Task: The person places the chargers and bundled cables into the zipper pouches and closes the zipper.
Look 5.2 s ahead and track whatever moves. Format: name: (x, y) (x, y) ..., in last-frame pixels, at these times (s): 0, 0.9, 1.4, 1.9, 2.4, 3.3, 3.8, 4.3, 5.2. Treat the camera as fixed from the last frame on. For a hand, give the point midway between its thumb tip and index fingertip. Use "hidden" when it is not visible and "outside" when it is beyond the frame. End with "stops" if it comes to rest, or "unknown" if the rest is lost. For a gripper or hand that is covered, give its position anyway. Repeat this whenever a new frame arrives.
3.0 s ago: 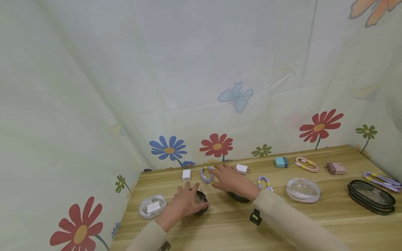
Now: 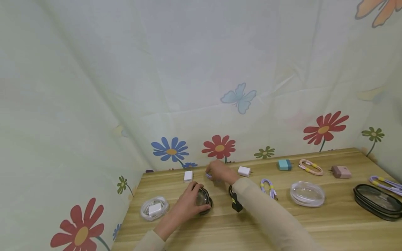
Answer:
coiled lavender cable with yellow ties: (210, 174) (213, 166) (211, 172) (210, 190) (209, 200) hidden hidden hidden hidden
right hand: (204, 174) (205, 165) (204, 174) (205, 189) (205, 199) (200, 193) (199, 198) (197, 197) (201, 198)

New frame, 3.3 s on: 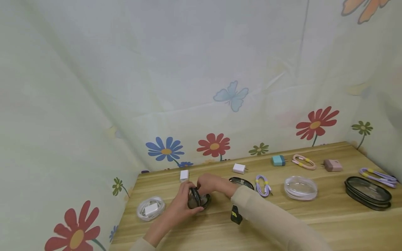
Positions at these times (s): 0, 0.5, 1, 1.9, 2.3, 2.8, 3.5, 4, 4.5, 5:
right hand: (197, 191) (195, 196) (193, 196) (197, 196) (197, 196) (198, 196) (204, 182) stops

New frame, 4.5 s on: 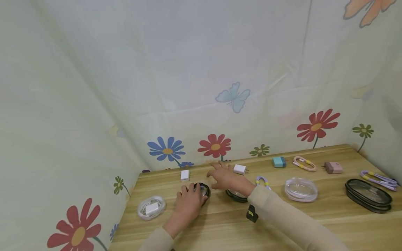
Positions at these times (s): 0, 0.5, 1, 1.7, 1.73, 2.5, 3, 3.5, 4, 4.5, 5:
left hand: (199, 189) (193, 197) (197, 187) (189, 197) (190, 196) (193, 191) (193, 190) (192, 190) (195, 195) (196, 197) (196, 198)
right hand: (205, 180) (206, 182) (204, 182) (205, 191) (204, 192) (199, 196) (199, 192) (199, 194) (199, 191) (203, 190) (204, 190)

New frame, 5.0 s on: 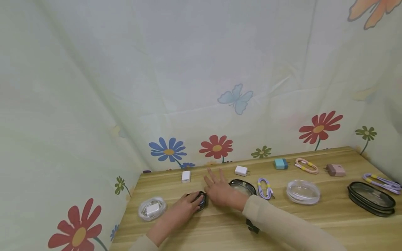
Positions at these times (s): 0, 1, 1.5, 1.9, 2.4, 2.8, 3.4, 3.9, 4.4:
coiled lavender cable with yellow ties: (200, 202) (196, 194) (194, 193) (195, 194) (199, 196) (194, 198) stops
white charger: (186, 176) (186, 176) (186, 176) (186, 176) (186, 176) (186, 176) (189, 178) (196, 181) (201, 184)
right hand: (205, 191) (204, 187) (203, 198) (205, 198) (203, 199) (201, 193) (185, 178) (192, 180) (197, 183)

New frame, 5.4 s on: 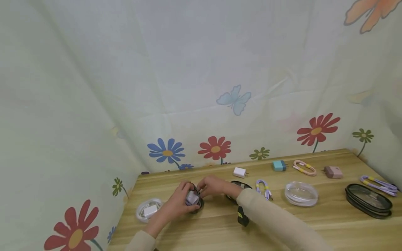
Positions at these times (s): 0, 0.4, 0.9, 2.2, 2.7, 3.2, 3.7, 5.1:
right hand: (194, 193) (199, 188) (204, 200) (203, 191) (197, 187) (199, 195) (201, 197) (203, 196)

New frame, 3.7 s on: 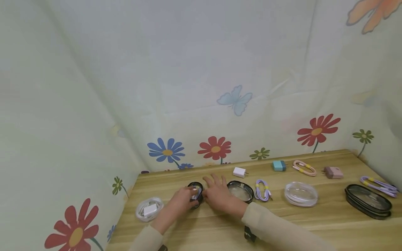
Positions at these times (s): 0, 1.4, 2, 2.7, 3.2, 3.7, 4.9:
left hand: (195, 195) (198, 195) (196, 197) (195, 191) (194, 195) (188, 195) (232, 189)
right hand: (201, 196) (203, 196) (200, 187) (198, 196) (199, 191) (209, 183) (253, 179)

